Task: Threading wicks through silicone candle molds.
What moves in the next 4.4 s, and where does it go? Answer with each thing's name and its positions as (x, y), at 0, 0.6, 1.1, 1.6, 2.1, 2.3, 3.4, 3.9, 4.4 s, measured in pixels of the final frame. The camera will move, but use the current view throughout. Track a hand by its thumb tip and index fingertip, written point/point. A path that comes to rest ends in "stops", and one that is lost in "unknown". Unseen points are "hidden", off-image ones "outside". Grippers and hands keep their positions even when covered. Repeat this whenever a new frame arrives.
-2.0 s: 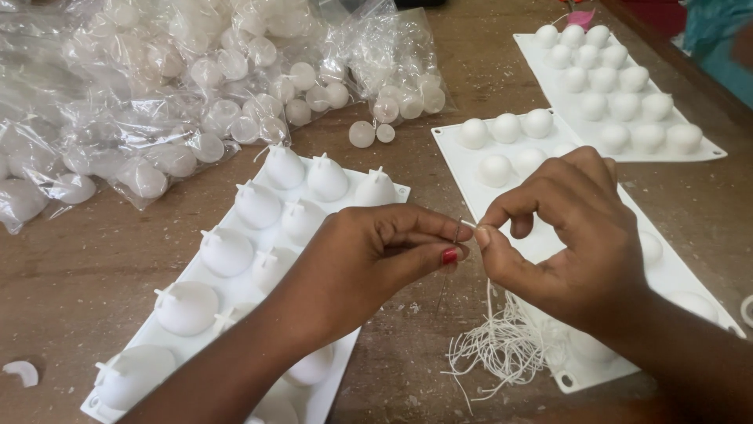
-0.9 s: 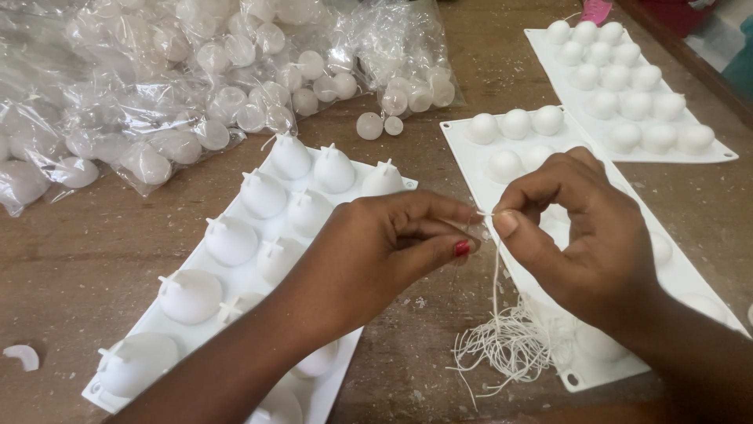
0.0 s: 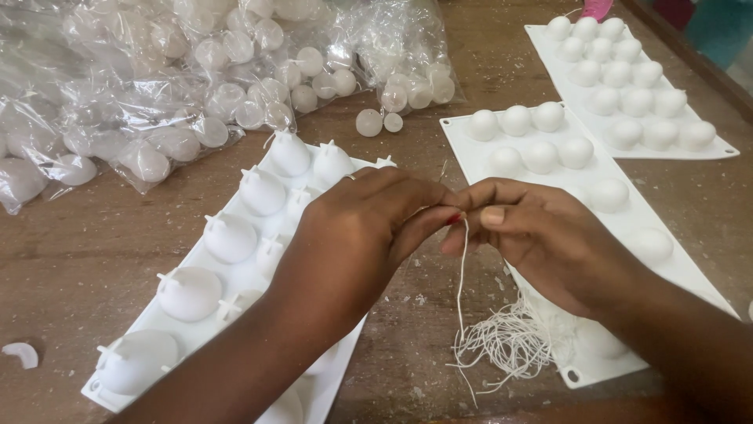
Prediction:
long metal needle: (427, 218) (429, 221) (424, 223) (445, 235) (463, 244) (464, 250) stops
single white wick string: (462, 269) (488, 242) (471, 248) (517, 247) (504, 268) (509, 273) (505, 282) (495, 258) (498, 279)
left hand: (450, 222)/(444, 202) (451, 206)/(446, 186) (453, 218)/(441, 199) (443, 215)/(457, 195) (460, 243)/(470, 223) (461, 248)/(473, 230) stops
right hand: (485, 216)/(455, 218) (484, 201)/(469, 209) (475, 214)/(462, 220) (504, 211)/(508, 200) (506, 222)/(522, 216) (507, 222)/(524, 218) (515, 225)/(526, 227) (510, 225)/(519, 226) (506, 227)/(515, 226)

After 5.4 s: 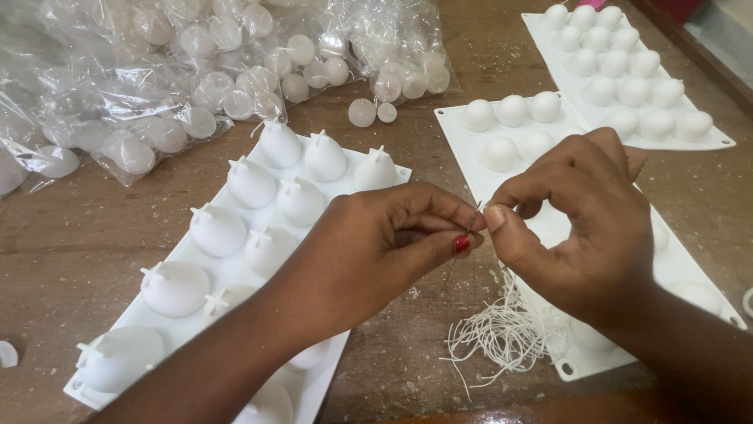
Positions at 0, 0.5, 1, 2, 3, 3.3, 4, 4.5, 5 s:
long metal needle: (461, 251) (461, 249) (462, 248) (456, 229) (432, 225) (427, 232) (437, 223) (432, 226) (439, 215)
single white wick string: (500, 265) (502, 261) (504, 265) (499, 247) (481, 254) (480, 252) (479, 257) (474, 265) (481, 257)
left hand: (458, 244)/(468, 228) (461, 244)/(469, 228) (463, 244)/(472, 228) (463, 221)/(471, 197) (454, 216)/(444, 196) (454, 214)/(446, 197) (463, 222)/(460, 200) (458, 216)/(454, 197) (442, 206)/(456, 183)
right hand: (499, 213)/(512, 214) (506, 211)/(517, 211) (503, 210)/(519, 211) (502, 208)/(511, 207) (482, 213)/(470, 220) (481, 226)/(474, 219) (488, 219)/(474, 217) (483, 223)/(471, 222) (491, 222)/(488, 214)

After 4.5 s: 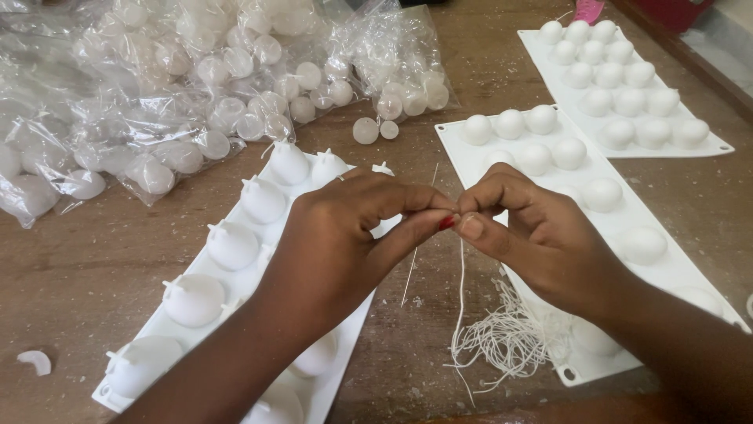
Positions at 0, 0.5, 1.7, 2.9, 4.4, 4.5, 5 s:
long metal needle: (419, 234) (427, 224) (444, 250) stops
single white wick string: (462, 271) (470, 263) (482, 269) (482, 261) (475, 252) (471, 248) (479, 257)
left hand: (442, 225)/(439, 207) (428, 216)/(442, 194) (443, 247)/(455, 228) (443, 247)/(453, 231) (444, 247)/(454, 229) (444, 245)/(453, 229) (448, 250)/(459, 236)
right hand: (471, 231)/(461, 230) (477, 229)/(475, 222) (485, 226)/(500, 221) (479, 221)/(487, 225) (480, 218)/(477, 211) (479, 218)/(475, 211) (474, 225)/(475, 219)

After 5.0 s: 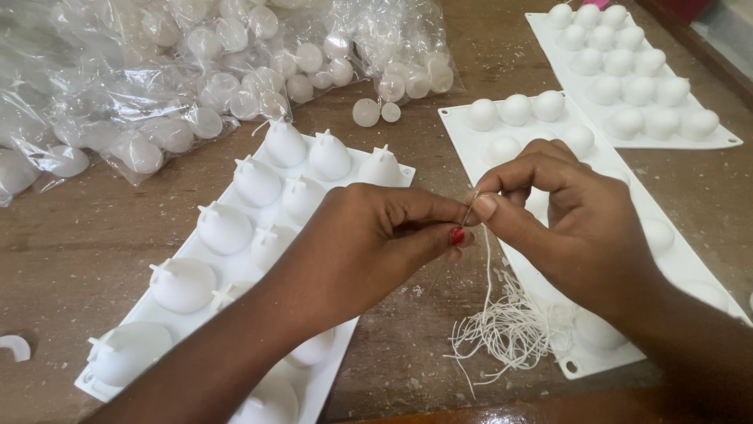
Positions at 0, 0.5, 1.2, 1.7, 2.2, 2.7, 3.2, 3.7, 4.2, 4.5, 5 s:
long metal needle: (456, 239) (456, 246) (460, 242) (455, 245) (456, 244) (456, 252) (447, 209) (429, 239) (538, 258) (575, 168) (524, 163)
single white wick string: (488, 247) (478, 254) (478, 254) (466, 250) (468, 253) (475, 263) (458, 248) (430, 243) (479, 216) (499, 179) (491, 190)
left hand: (457, 239)/(468, 225) (459, 214)/(463, 189) (451, 216)/(440, 198) (452, 214)/(438, 202) (457, 221)/(437, 210) (456, 218)/(445, 205) (440, 214)/(428, 207) (425, 202)/(415, 207) (419, 200)/(410, 200) (420, 202)/(411, 203) (454, 226)/(445, 207)
right hand: (484, 214)/(485, 208) (482, 219)/(487, 214) (482, 226)/(490, 215) (471, 223)/(483, 209) (471, 228)/(484, 218) (476, 223)/(485, 214) (461, 222)/(466, 217) (434, 272)/(418, 261) (491, 257)/(495, 248) (552, 190)/(549, 174) (509, 187)/(495, 170)

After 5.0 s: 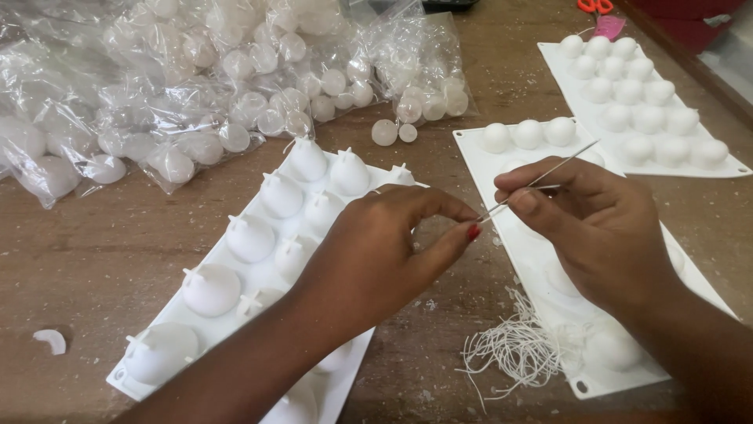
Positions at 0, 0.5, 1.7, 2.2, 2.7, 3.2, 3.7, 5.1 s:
long metal needle: (538, 180) (524, 180) (520, 181) (481, 207) (464, 220) (462, 226) (447, 241) (439, 247)
single white wick string: (506, 204) (498, 237) (483, 256) (474, 279) (472, 290) (482, 310) (471, 321) (465, 329)
white silicone mold with pointed cavities: (265, 276) (265, 276) (265, 276) (296, 266) (305, 262) (336, 252) (348, 256) (343, 262)
left hand: (470, 236)/(462, 219) (461, 230)/(455, 223) (303, 126)/(286, 110) (332, 152)/(335, 135) (361, 148)/(340, 134) (391, 140)/(361, 141) (411, 142)/(389, 147) (407, 140)/(390, 148)
right hand: (523, 202)/(510, 186) (518, 198)/(504, 179) (525, 194)/(502, 175) (487, 222)/(463, 210) (474, 239)/(456, 228) (474, 240)/(453, 231) (454, 241)/(445, 243) (440, 247)/(433, 251)

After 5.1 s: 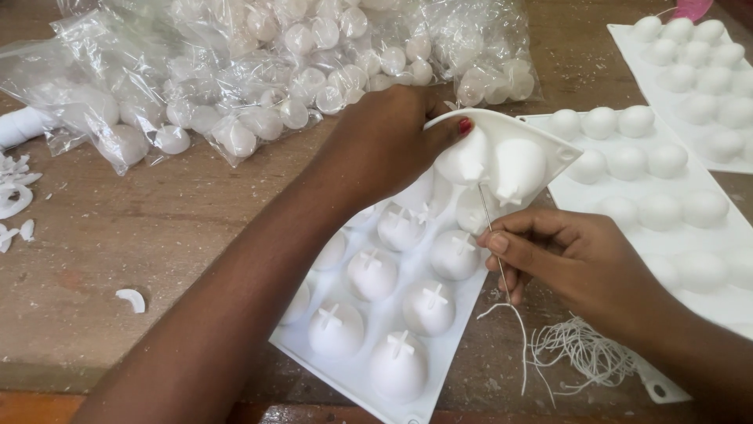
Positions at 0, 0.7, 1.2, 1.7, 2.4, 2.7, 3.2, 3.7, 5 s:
long metal needle: (494, 241) (498, 245) (499, 246) (500, 247) (508, 238) (499, 223) (497, 214) (494, 219) (503, 150)
single white wick string: (521, 330) (529, 329) (528, 330) (526, 326) (523, 303) (508, 287) (490, 262) (496, 259) (473, 238)
white silicone mold with pointed cavities: (394, 253) (393, 252) (393, 251) (392, 251) (412, 252) (410, 253) (404, 261) (405, 260) (419, 263)
left hand: (470, 125)/(447, 134) (469, 125)/(442, 136) (468, 123)/(448, 126) (468, 123)/(450, 121) (486, 186)/(479, 144) (474, 173)/(472, 141) (476, 166)/(485, 124) (476, 153)/(480, 132) (480, 184)/(489, 157)
right hand: (497, 242)/(486, 245) (505, 245)/(494, 245) (505, 246)/(495, 250) (506, 245)/(494, 250) (509, 220)/(490, 226) (512, 221)/(486, 223) (504, 223)/(484, 226) (503, 218)/(483, 222) (534, 155)/(526, 154)

